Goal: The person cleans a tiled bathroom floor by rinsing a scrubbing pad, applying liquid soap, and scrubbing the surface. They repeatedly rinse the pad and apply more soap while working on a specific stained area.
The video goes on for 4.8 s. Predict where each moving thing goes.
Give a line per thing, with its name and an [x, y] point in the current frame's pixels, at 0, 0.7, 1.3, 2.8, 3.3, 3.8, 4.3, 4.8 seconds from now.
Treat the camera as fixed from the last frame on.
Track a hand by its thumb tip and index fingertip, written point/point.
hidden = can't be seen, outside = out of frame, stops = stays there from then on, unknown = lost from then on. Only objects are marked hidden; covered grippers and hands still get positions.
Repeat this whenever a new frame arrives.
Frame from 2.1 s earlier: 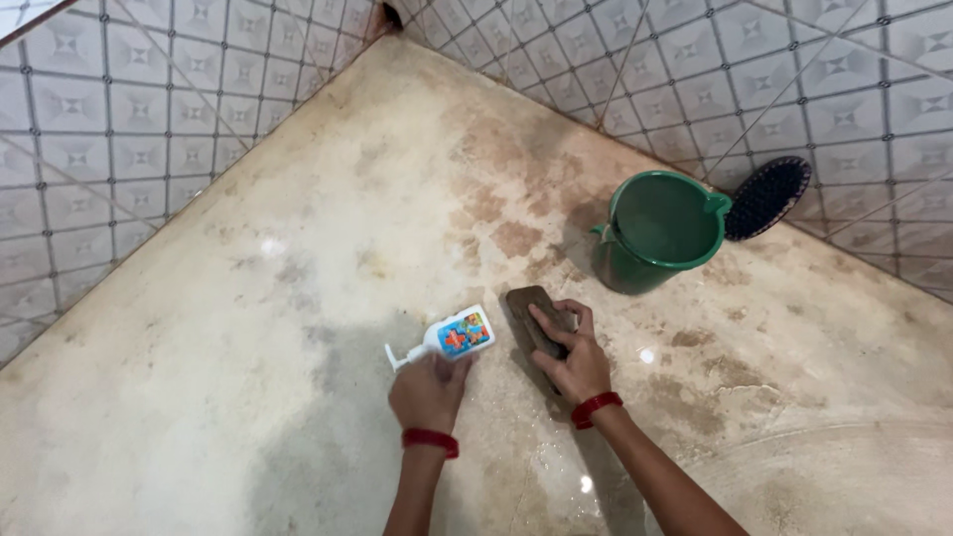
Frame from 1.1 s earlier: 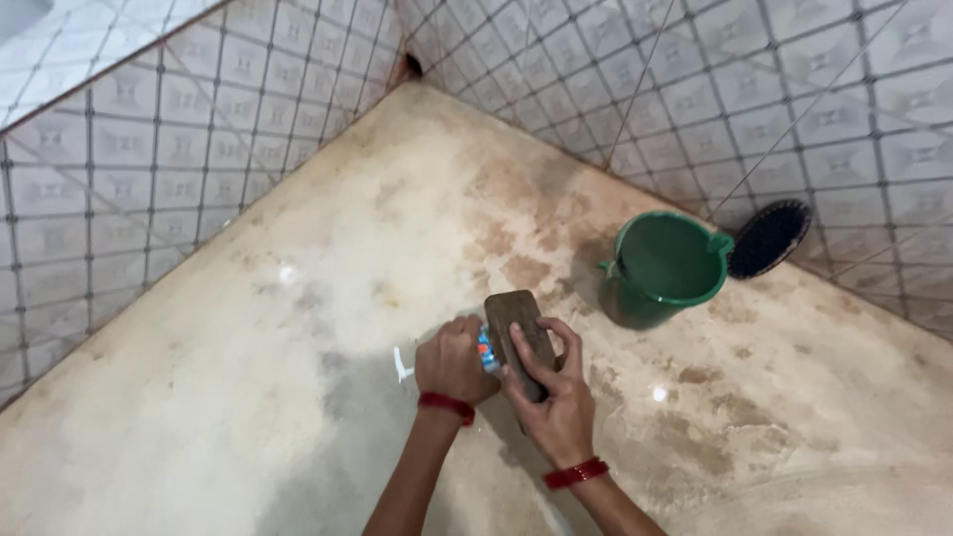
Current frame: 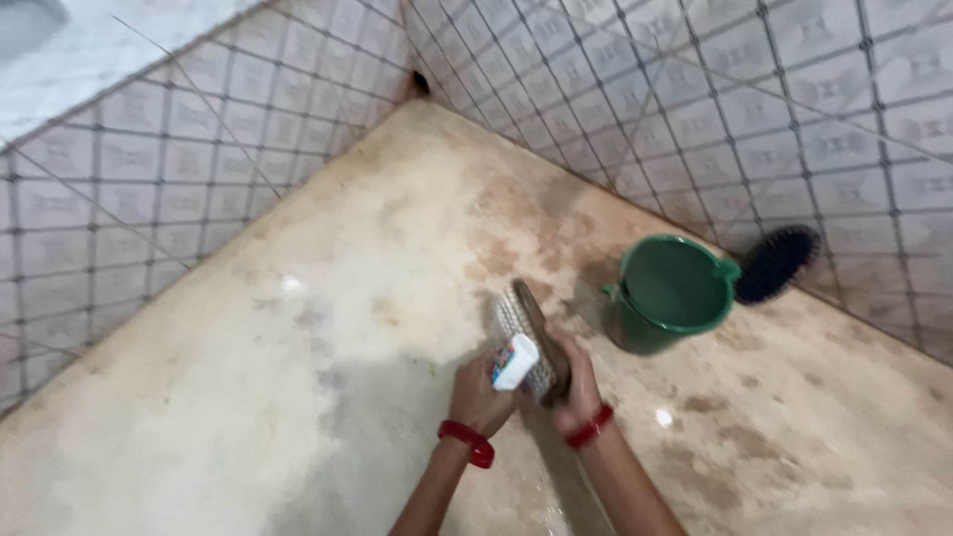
white soap bottle with blue label: [512, 363] [471, 326] [493, 374] [479, 354] [503, 336] [520, 385] [518, 385] [505, 385]
brown wooden scrub brush: [535, 341] [490, 391] [513, 303] [536, 329] [500, 398] [547, 325] [551, 327] [549, 344]
white pump dispenser top: hidden hidden [487, 438] [495, 423] [497, 443] [500, 464] [500, 464] [493, 438]
left hand: [520, 390]/[510, 360] [448, 309]/[489, 297] [471, 327]/[506, 329] [461, 325]/[488, 324] [483, 340]/[503, 336] [511, 356]/[524, 360] [504, 354]/[524, 364] [495, 365]/[499, 354]
right hand: [548, 330]/[527, 329] [478, 435]/[475, 385] [492, 326]/[512, 282] [545, 331]/[543, 301] [497, 444]/[489, 395] [538, 357]/[562, 300] [536, 349]/[539, 297] [551, 341]/[545, 312]

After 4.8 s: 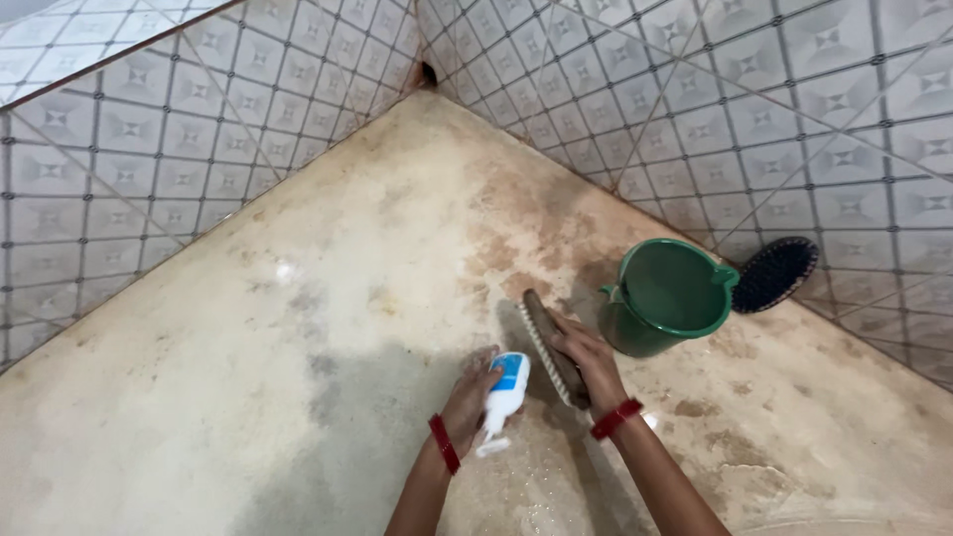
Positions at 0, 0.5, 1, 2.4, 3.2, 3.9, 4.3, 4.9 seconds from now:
white soap bottle with blue label: [506, 387] [533, 369] [472, 379] hidden [493, 391] [478, 361] [483, 369] [484, 373]
brown wooden scrub brush: [552, 348] [509, 386] [515, 360] [488, 380] [520, 370] [508, 360] [525, 326] [488, 362]
white pump dispenser top: [491, 439] [507, 462] [435, 390] [476, 484] [503, 372] [487, 353] [483, 351] [502, 344]
left hand: [498, 366]/[501, 356] [460, 376]/[501, 363] [418, 356]/[479, 368] [454, 341]/[482, 340] [503, 413]/[484, 371] [471, 345]/[480, 346] [516, 376]/[473, 336] [509, 323]/[517, 331]
right hand: [555, 345]/[550, 316] [498, 417]/[500, 359] [505, 372]/[512, 333] [474, 389]/[494, 357] [533, 349]/[516, 351] [501, 357]/[519, 334] [521, 328]/[525, 294] [501, 391]/[480, 340]

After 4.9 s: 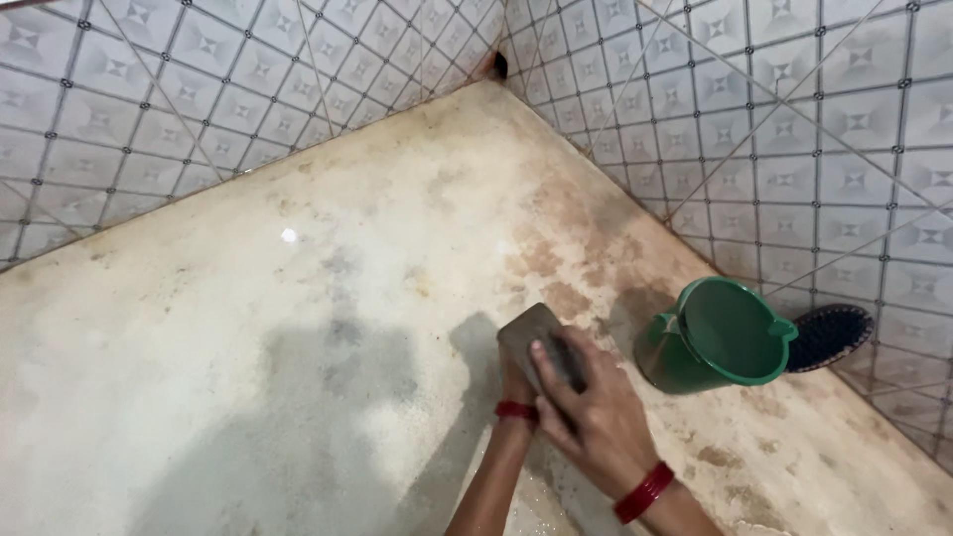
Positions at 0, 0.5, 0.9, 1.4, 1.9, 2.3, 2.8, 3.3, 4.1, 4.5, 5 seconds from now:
white soap bottle with blue label: [512, 369] [512, 373] [511, 367] [514, 370] [510, 352] hidden hidden hidden [568, 382] [540, 336] [566, 283]
brown wooden scrub brush: [542, 357] [576, 364] [603, 333] [609, 337] [623, 354] [585, 370] [586, 347] [624, 329] [616, 297] [616, 342] [616, 342]
white pump dispenser top: [533, 344] [548, 341] [559, 339] [560, 348] [546, 343] [546, 316] hidden hidden hidden [535, 385] [571, 256]
left hand: [547, 324]/[552, 334] [571, 321]/[569, 324] [561, 340]/[556, 333] [568, 352]/[568, 334] [570, 343]/[555, 293] [520, 297]/[558, 288] [495, 310]/[557, 292] [523, 300]/[605, 304] [591, 416]/[585, 344] [561, 338]/[537, 304] [565, 249]/[566, 263]
right hand: [548, 389]/[540, 334] [582, 398]/[568, 341] [588, 375]/[595, 323] [589, 371]/[595, 324] [612, 358]/[618, 315] [571, 403]/[578, 351] [556, 376]/[574, 328] [588, 337]/[610, 301] [590, 281]/[600, 275] [717, 304]/[712, 299] [700, 240]/[689, 240]

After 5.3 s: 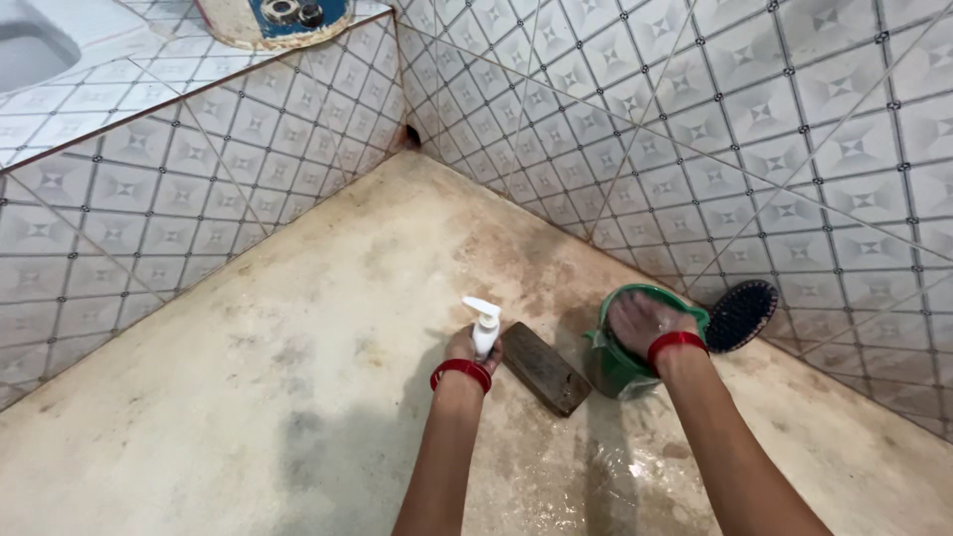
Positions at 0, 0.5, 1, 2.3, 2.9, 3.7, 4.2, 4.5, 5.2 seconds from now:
white soap bottle with blue label: [484, 339] [522, 331] [501, 324] [494, 326] [500, 313] [493, 336] [489, 359] [464, 364] [434, 408]
brown wooden scrub brush: [545, 369] [545, 369] [545, 369] [545, 369] [545, 369] [545, 369] [545, 369] [526, 367] [518, 397]
green plastic mug: [640, 342] [598, 318] [597, 327] stops
white pump dispenser top: [484, 311] [548, 295] [506, 278] [508, 261] [520, 263] [496, 284] [462, 289] [472, 309] [465, 383]
left hand: [471, 321]/[484, 323] [503, 321]/[508, 321] [482, 318]/[489, 312] [465, 308]/[511, 321] [506, 314]/[510, 302] [495, 336]/[487, 302] [484, 313]/[481, 308] [495, 362]/[458, 330] [458, 427]/[420, 384]
right hand: [646, 295]/[629, 292] [623, 294]/[614, 293] [516, 257]/[505, 257] [621, 292]/[615, 288] [506, 281]/[514, 266] [620, 275]/[610, 275] [509, 295]/[492, 286] [514, 391]/[511, 345] [510, 417]/[516, 370]

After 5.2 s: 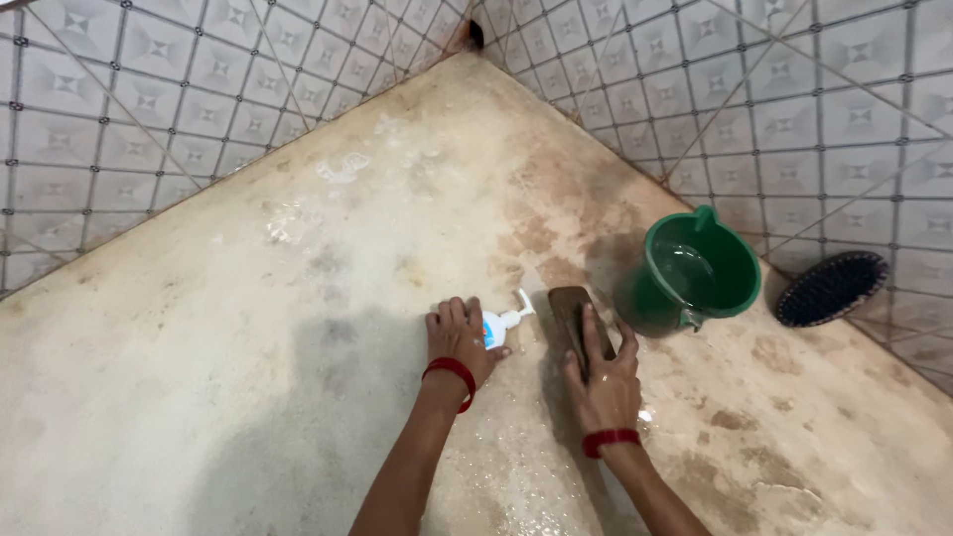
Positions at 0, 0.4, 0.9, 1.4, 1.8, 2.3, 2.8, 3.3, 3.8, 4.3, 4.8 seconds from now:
white soap bottle with blue label: [485, 331] [487, 333] [484, 328] [484, 330] [490, 335] [489, 330] [489, 320] [531, 303] [586, 254] [565, 262] [566, 262]
brown wooden scrub brush: [581, 333] [523, 315] [527, 336] [511, 297] [528, 298] [536, 341] [557, 363] [566, 375] stops
white pump dispenser top: [521, 310] hidden hidden hidden [510, 326] [510, 315] [528, 307] [552, 236] [685, 203] [630, 207] [634, 222]
left hand: [509, 353]/[473, 304] [503, 360]/[480, 315] [500, 353]/[479, 310] [500, 359]/[482, 316] [501, 359]/[485, 314] [497, 349]/[480, 302] [500, 344]/[481, 300] [547, 269]/[541, 279] [579, 273]/[595, 238] [573, 295]/[585, 240] [571, 296]/[592, 241]
right hand: [569, 352]/[584, 305] [511, 352]/[512, 307] [511, 371]/[512, 324] [505, 343]/[509, 296] [514, 337]/[518, 297] [522, 372]/[520, 325] [558, 378]/[563, 337] [688, 218]/[671, 201] [625, 246]/[623, 236] [673, 201]/[610, 119] [639, 237]/[624, 207]

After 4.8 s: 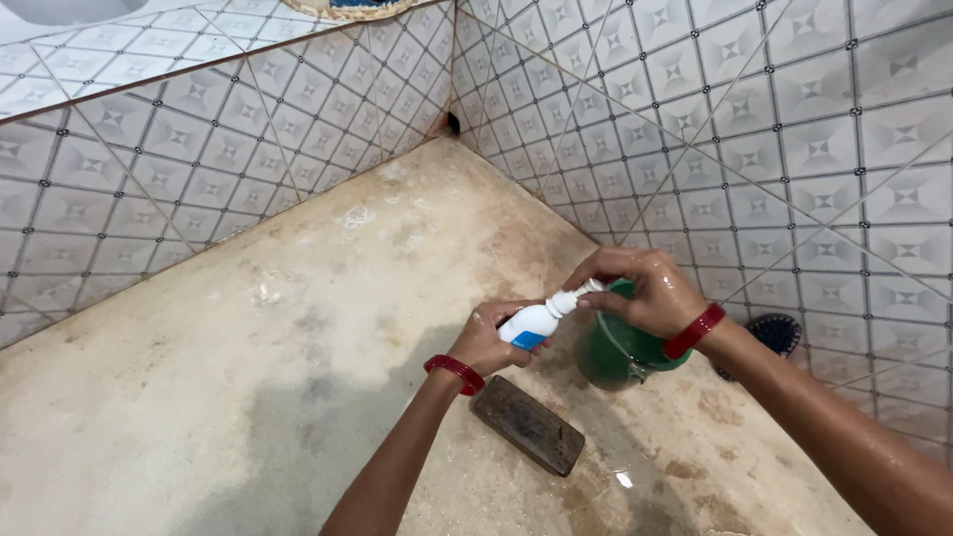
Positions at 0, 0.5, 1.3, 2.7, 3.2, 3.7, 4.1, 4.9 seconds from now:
white soap bottle with blue label: [529, 326] [526, 323] [518, 341] [456, 382] [466, 376] [488, 366] [516, 364] [516, 349]
white pump dispenser top: [579, 293] [583, 293] [568, 304] [558, 341] [542, 335] [533, 340] [557, 371] [547, 333]
left hand: [533, 357]/[550, 308] [537, 351]/[548, 305] [519, 363]/[528, 322] [479, 384]/[474, 362] [482, 385]/[482, 363] [488, 370]/[492, 352] [513, 360]/[516, 354] [516, 354]/[517, 341]
right hand: [584, 306]/[570, 281] [605, 283]/[574, 274] [548, 315]/[552, 316] [570, 350]/[561, 345] [554, 350]/[527, 356] [541, 347]/[516, 357] [558, 334]/[559, 375] [566, 354]/[552, 329]

